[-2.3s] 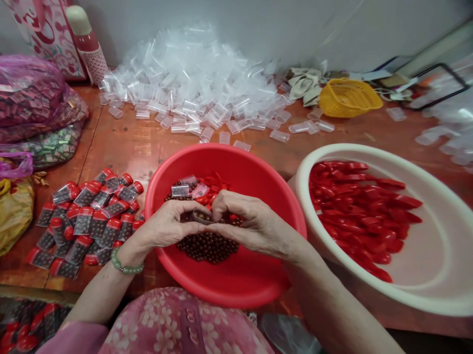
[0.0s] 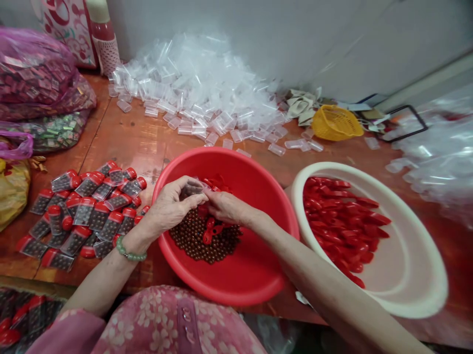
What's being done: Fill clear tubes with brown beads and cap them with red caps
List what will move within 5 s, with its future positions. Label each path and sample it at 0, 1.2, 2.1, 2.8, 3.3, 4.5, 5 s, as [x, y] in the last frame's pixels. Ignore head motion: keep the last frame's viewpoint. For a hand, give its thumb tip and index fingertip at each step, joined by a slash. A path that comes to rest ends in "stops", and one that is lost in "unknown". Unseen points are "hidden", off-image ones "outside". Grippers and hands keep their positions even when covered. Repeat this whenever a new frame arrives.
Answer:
clear tube of brown beads: [192, 191] [191, 201] [184, 196] [195, 210] [196, 212] [196, 225] [87, 206]
red cap: hidden [213, 203] [215, 198] [202, 199] [202, 204] [195, 209] [89, 200]
left hand: [208, 197]/[206, 192] [214, 214]/[204, 206] [213, 198]/[203, 202] [233, 224]/[208, 225] [229, 228]/[206, 229] [196, 209]/[198, 223] [101, 200]/[98, 193]
right hand: [207, 205]/[196, 199] [214, 206]/[214, 200] [213, 205]/[215, 197] [208, 207]/[207, 202] [206, 216]/[203, 204] [187, 232]/[188, 213] [220, 206]/[219, 204]

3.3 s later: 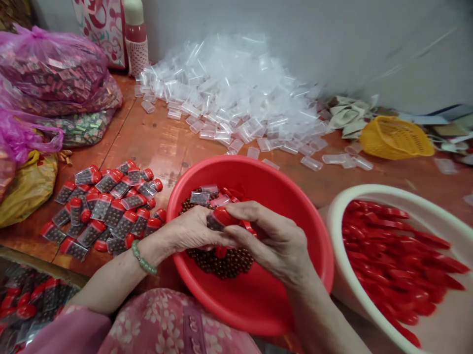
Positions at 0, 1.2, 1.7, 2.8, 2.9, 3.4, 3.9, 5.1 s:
clear tube of brown beads: [214, 222] [214, 234] [102, 201] [102, 230] stops
red cap: [222, 215] [215, 218] [105, 196] [102, 219] stops
clear tube of brown beads: hidden hidden hidden hidden hidden hidden [221, 194] [201, 225]
left hand: [252, 246]/[223, 242] [215, 220]/[215, 234] [118, 197]/[116, 189] [197, 198]/[204, 199] [197, 198]/[203, 199] [196, 198]/[202, 200] [195, 198]/[203, 200] [199, 200]/[209, 194]
right hand: [225, 229]/[223, 216] [202, 243]/[207, 224] [238, 218]/[238, 215] [220, 209]/[211, 205] [220, 208]/[212, 205] [225, 204]/[214, 195] [228, 203]/[228, 204] [202, 241]/[189, 223]

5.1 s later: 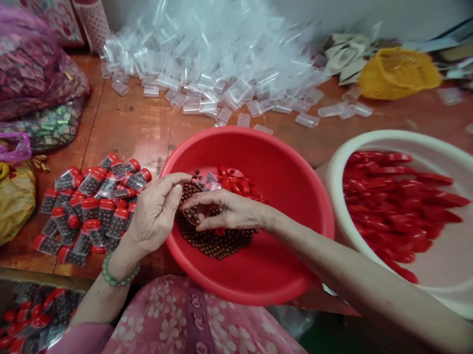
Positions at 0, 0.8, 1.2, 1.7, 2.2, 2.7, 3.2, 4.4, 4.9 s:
clear tube of brown beads: [194, 213] [219, 214] [211, 220] [210, 201] [213, 209] [205, 207] [202, 202] [219, 209] [219, 203]
red cap: hidden hidden hidden hidden hidden [239, 221] [229, 212] [230, 196] [251, 185]
left hand: [184, 190]/[195, 180] [232, 229]/[235, 198] [224, 231]/[223, 224] [234, 221]/[228, 215] [233, 218]/[230, 210] [235, 217]/[219, 211] [222, 209]/[217, 201] [241, 223]/[237, 214] [235, 218]/[236, 206]
right hand: [196, 230]/[181, 213] [234, 231]/[212, 211] [223, 232]/[228, 229] [233, 220]/[218, 217] [219, 221]/[212, 220] [239, 230]/[223, 227] [222, 217]/[213, 199] [226, 199]/[219, 187] [248, 187]/[245, 174]

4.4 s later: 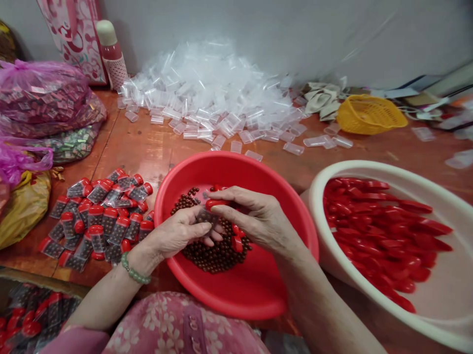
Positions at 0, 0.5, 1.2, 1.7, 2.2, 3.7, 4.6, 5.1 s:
clear tube of brown beads: [207, 216] [207, 212] [197, 217] [195, 222] [197, 216] [198, 218] [105, 199] [105, 199]
red cap: [216, 206] [234, 198] [213, 209] [211, 210] [213, 209] hidden [110, 189] [110, 189]
left hand: [222, 227]/[223, 223] [218, 223]/[222, 215] [214, 222]/[213, 225] [212, 212]/[211, 224] [218, 215]/[216, 224] [197, 198]/[201, 216] [184, 211]/[190, 204] [188, 208]/[195, 207]
right hand: [213, 208]/[207, 198] [231, 200]/[228, 189] [205, 221]/[207, 202] [195, 230]/[204, 201] [205, 216]/[208, 205] [186, 226]/[193, 211] [209, 204]/[207, 197] [191, 195]/[199, 188]

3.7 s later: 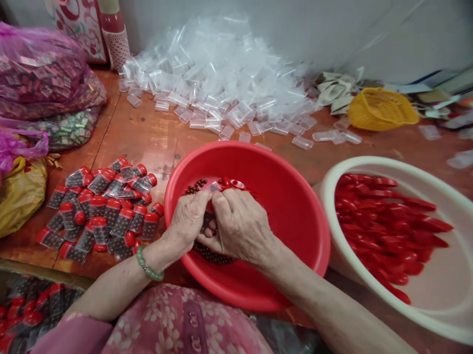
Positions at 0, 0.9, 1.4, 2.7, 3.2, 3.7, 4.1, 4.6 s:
clear tube of brown beads: [210, 211] [104, 190] stops
clear tube of brown beads: hidden hidden hidden [209, 184] hidden hidden hidden [218, 217]
left hand: [209, 190]/[214, 210] [195, 205]/[201, 197] [199, 201]/[206, 200] [197, 202]/[205, 200] [198, 202]/[205, 202] [199, 203]/[206, 202] [201, 203]/[206, 203] [218, 228]/[229, 203]
right hand: [196, 220]/[205, 205] [214, 197]/[212, 189] [196, 187]/[204, 180] [206, 173]/[214, 176] [198, 200]/[204, 206] [202, 228]/[197, 229] [205, 244]/[195, 246] [214, 229]/[211, 236]

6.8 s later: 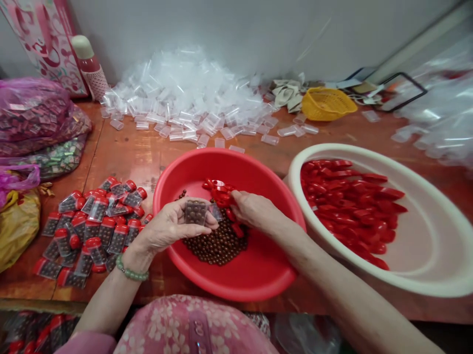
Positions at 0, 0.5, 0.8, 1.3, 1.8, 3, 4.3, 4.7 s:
red cap: hidden [219, 216] [225, 215] [220, 219] [220, 218] [208, 193] [210, 199] [219, 197]
left hand: [212, 233]/[211, 208] [221, 229]/[210, 212] [230, 229]/[215, 214] [215, 222]/[215, 209] [215, 220]/[217, 205] [215, 216]/[218, 212] [218, 216]/[215, 218] [217, 215]/[217, 212]
right hand: [234, 204]/[232, 202] [229, 213]/[223, 214] [222, 215]/[213, 211] [216, 219]/[208, 206] [207, 223]/[206, 214] [210, 197]/[197, 186] [212, 204]/[200, 197] [220, 203]/[208, 194]

